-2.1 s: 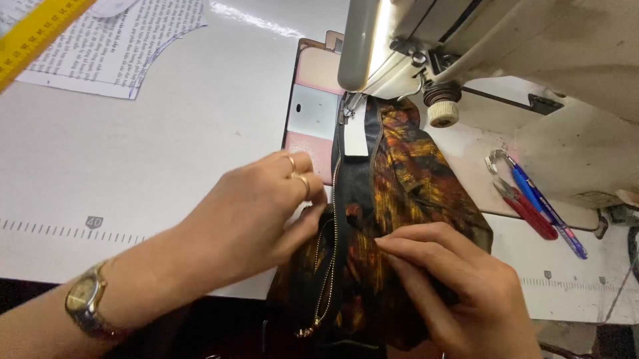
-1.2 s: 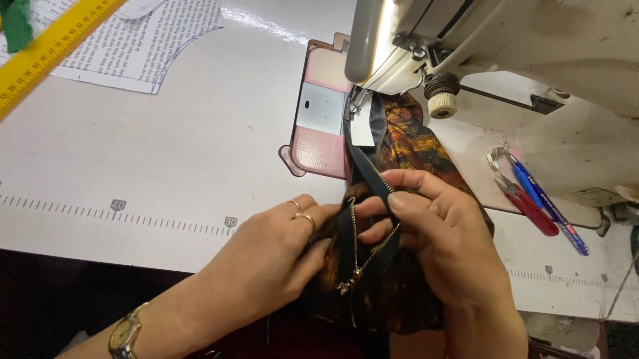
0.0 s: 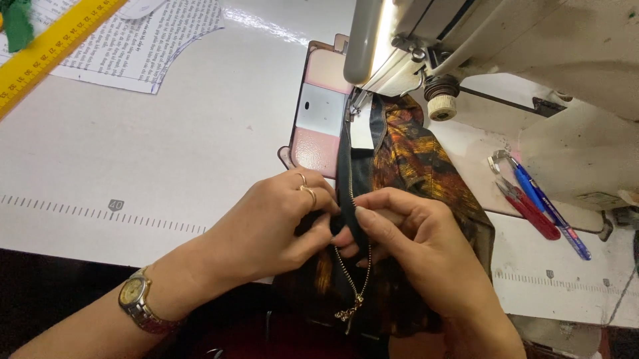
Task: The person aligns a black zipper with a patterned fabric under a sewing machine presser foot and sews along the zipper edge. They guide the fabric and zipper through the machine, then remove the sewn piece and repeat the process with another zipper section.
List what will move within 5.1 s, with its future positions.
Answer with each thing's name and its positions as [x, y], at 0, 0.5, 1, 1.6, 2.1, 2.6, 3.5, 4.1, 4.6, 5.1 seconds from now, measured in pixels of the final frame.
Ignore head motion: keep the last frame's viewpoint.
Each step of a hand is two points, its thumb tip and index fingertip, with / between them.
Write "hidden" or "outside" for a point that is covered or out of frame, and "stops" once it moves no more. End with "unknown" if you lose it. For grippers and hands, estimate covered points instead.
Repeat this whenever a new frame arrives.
brown and gold patterned fabric: [399, 209] [380, 226] [376, 228] [369, 220] [367, 214] [367, 214] [366, 205] [368, 203] [371, 207] [375, 208]
black zipper with gold teeth: [349, 204] [334, 207] [333, 198] [328, 190] [331, 186] [329, 187] [335, 182] [340, 182] stops
left hand: [330, 220]/[336, 216] [338, 169]/[326, 179] [335, 162]/[310, 173] [331, 158]/[314, 168] [331, 152]/[311, 166] [327, 154]/[306, 172] [339, 152]/[321, 167] [340, 165]/[325, 178] [335, 144]/[332, 128] [343, 143]/[335, 137]
right hand: [358, 213]/[346, 214] [381, 191]/[366, 188] [364, 178]/[342, 170] [359, 168]/[334, 155] [356, 169]/[343, 165] [361, 175]/[343, 171] [358, 164]/[349, 158] [358, 161]/[363, 153] [353, 169]/[356, 166] [353, 168]/[357, 167]

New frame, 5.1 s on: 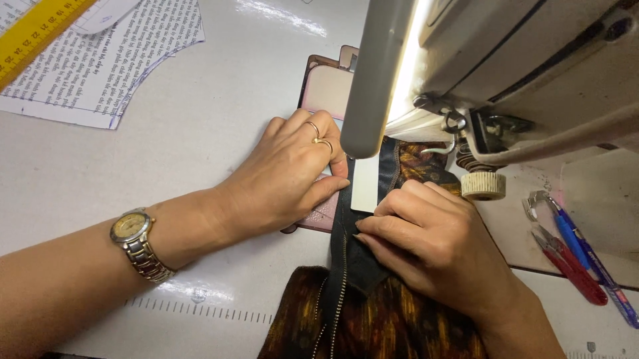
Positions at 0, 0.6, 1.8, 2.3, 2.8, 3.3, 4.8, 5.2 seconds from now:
left hand: [347, 184]/[338, 176] [335, 181]/[327, 170] [332, 197]/[319, 200] [286, 159]/[270, 146] [342, 239]/[310, 255] [341, 248]/[316, 263] [344, 246]/[308, 265] [345, 246]/[308, 265]
right hand: [358, 231]/[363, 228] [362, 229]/[367, 229] [367, 227]/[373, 229] [365, 230]/[372, 232] [360, 268]/[373, 248] [357, 249]/[368, 248] [365, 224]/[351, 207] [366, 224]/[350, 208]

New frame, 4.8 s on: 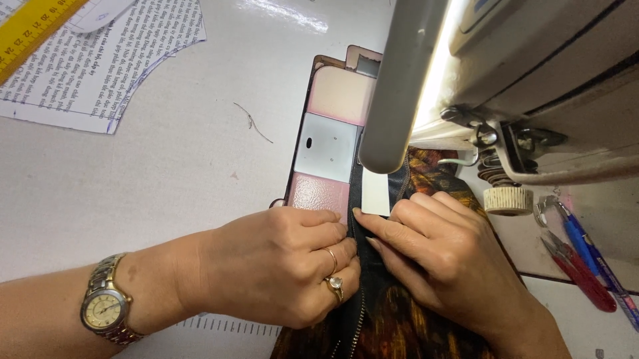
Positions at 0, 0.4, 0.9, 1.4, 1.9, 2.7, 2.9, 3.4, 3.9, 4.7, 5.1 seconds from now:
brown and gold patterned fabric: [394, 299] [394, 301] [392, 302] [393, 300] [401, 295] [400, 290] [397, 291] [395, 290] [396, 290] [399, 292] [404, 289]
white card strip: [375, 192] [375, 192] [375, 192] [375, 192] [374, 193] [376, 186] [382, 199] [380, 197] [376, 205] [377, 212] [377, 214]
left hand: [355, 260]/[316, 279] [355, 259]/[316, 278] [339, 224]/[322, 219] [325, 229]/[315, 224] [321, 238]/[344, 212] [323, 242]/[350, 209] [322, 242]/[349, 209] [323, 240]/[350, 209] [324, 240]/[353, 209] [346, 224]/[327, 213] [322, 245]/[368, 199]
right hand: [375, 234]/[360, 217] [376, 234]/[359, 217] [379, 237]/[360, 218] [379, 247]/[373, 240] [390, 199]/[376, 177] [418, 191]/[379, 180] [403, 231]/[382, 205] [393, 203]/[375, 195] [385, 201]/[371, 198] [378, 208]/[371, 201] [378, 210]/[367, 197]

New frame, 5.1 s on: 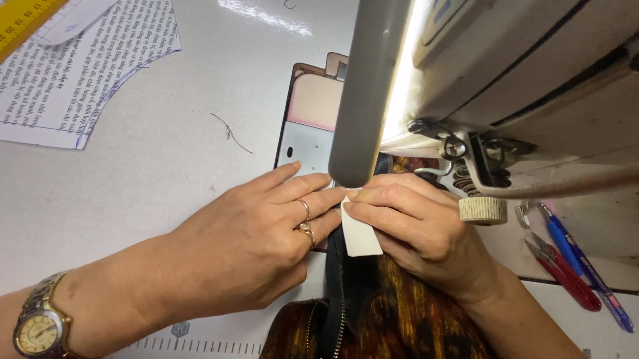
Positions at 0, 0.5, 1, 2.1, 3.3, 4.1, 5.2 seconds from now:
brown and gold patterned fabric: [387, 301] [389, 297] [389, 292] [389, 294] [385, 289] [385, 287] [385, 278]
black zipper with gold teeth: [336, 277] [336, 276] [335, 268] [335, 269] [334, 261] [334, 258] [337, 249]
white card strip: [358, 224] [358, 224] [357, 216] [357, 223] [362, 211] [361, 208] [365, 201]
left hand: [305, 257]/[350, 209] [308, 253]/[342, 212] [308, 241]/[328, 215] [310, 241]/[332, 212] [318, 233]/[335, 204] [318, 230]/[313, 213] [324, 229]/[319, 201]
right hand: [360, 221]/[349, 208] [361, 217]/[351, 206] [359, 206]/[348, 196] [365, 212]/[353, 194] [370, 192]/[352, 191] [370, 187]/[353, 187] [369, 181]/[366, 190]

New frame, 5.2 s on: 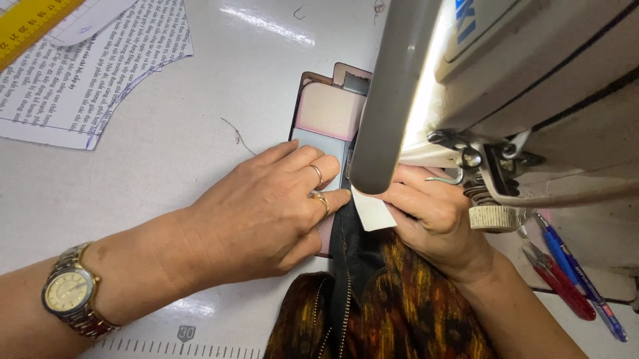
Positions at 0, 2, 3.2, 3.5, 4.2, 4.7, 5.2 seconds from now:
brown and gold patterned fabric: [389, 284] [399, 310] [433, 323] [436, 329] [427, 309] [424, 309] [418, 312]
black zipper with gold teeth: [342, 254] [335, 279] [350, 299] [367, 312] [348, 296] stops
white card strip: [371, 207] [363, 211] [363, 211] [363, 211] [363, 211] [363, 211] [358, 208]
left hand: [330, 234]/[325, 207] [327, 221]/[329, 195] [336, 258]/[322, 214] [355, 278]/[330, 277] [329, 246]/[307, 270] [335, 249]/[304, 265] [332, 247]/[304, 266]
right hand: [375, 188]/[372, 197] outside [381, 313]/[362, 300] [381, 319]/[373, 308] [375, 276]/[374, 274] [379, 277]/[368, 274] [378, 264]/[360, 239]

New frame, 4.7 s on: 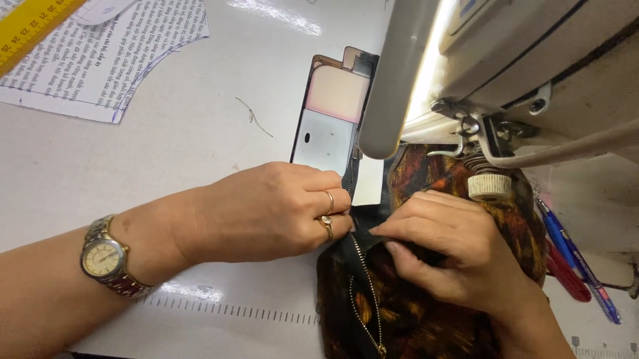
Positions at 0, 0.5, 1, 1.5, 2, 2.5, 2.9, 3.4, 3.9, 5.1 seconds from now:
white card strip: [368, 181] [366, 176] [358, 147] [366, 173] [366, 173] [366, 173] [366, 173] [366, 178] [381, 184] [464, 168]
left hand: [343, 214]/[315, 229] [341, 212]/[315, 230] [336, 198]/[312, 226] [337, 207]/[333, 222] [339, 199]/[318, 222] [344, 199]/[327, 223] [347, 200]/[328, 223] [343, 199]/[320, 227] [349, 201]/[337, 218] [346, 206]/[325, 219]
right hand: [384, 238]/[374, 236] [383, 227]/[367, 205] [386, 209]/[372, 162] [388, 220]/[363, 210] [369, 220]/[363, 220] [366, 224]/[363, 222] [364, 227]/[370, 208] [383, 191]/[367, 170] [406, 192]/[379, 175] [378, 237]/[376, 235]

